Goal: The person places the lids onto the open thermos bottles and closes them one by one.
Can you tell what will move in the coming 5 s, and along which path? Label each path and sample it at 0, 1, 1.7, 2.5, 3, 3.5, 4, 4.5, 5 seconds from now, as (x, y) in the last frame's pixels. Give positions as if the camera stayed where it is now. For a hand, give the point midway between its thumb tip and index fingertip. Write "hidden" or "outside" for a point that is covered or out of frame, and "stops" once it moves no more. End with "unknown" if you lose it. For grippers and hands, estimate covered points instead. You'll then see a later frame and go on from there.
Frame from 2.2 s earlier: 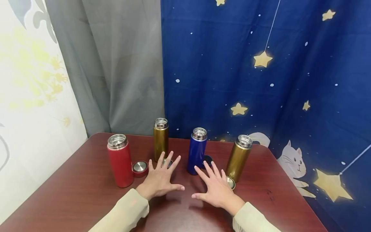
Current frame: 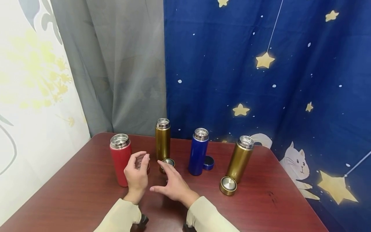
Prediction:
red thermos bottle: (121, 160) (121, 160) (123, 158) (123, 160) (123, 160) (123, 161) (123, 161) (126, 163) (128, 164)
red lid with steel top: (141, 168) (141, 168) (142, 168) (141, 169) (142, 170) (143, 172) (144, 157) (140, 151) (140, 149)
left hand: (142, 154) (115, 164) (111, 159) (116, 153) (117, 153) (117, 153) (117, 153) (120, 155) (123, 156)
right hand: (150, 175) (137, 176) (140, 169) (138, 168) (139, 169) (138, 172) (140, 157) (137, 153) (138, 151)

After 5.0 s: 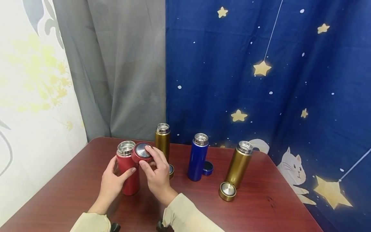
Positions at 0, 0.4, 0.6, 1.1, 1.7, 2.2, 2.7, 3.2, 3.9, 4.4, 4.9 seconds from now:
red lid with steel top: (143, 153) (141, 148) (139, 146) (133, 144) (131, 143) (131, 145) stops
left hand: (123, 160) (128, 161) (128, 161) (130, 162) stops
right hand: (139, 154) (138, 150) (136, 149) (128, 145) (126, 143) (125, 146) (127, 146) (127, 147) (124, 148) stops

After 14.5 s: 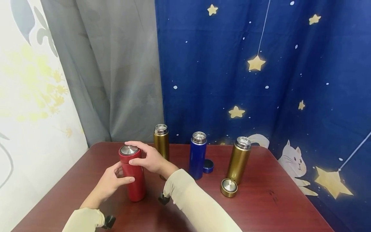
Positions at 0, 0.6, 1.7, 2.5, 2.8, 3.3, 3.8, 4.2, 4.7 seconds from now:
right hand: (123, 152) (121, 154) (119, 155) (116, 157) (116, 157) (118, 156) stops

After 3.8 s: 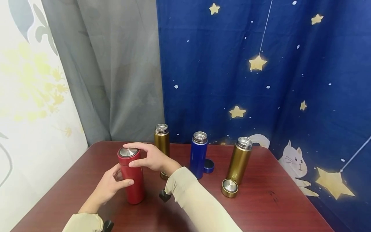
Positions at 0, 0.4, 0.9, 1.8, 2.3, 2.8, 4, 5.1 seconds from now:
left hand: (128, 171) (128, 171) (129, 170) (128, 169) (124, 173) (121, 181) (151, 176) (157, 155)
right hand: (123, 156) (122, 156) (121, 155) (124, 154) (136, 153) (149, 155) (160, 167) (165, 174)

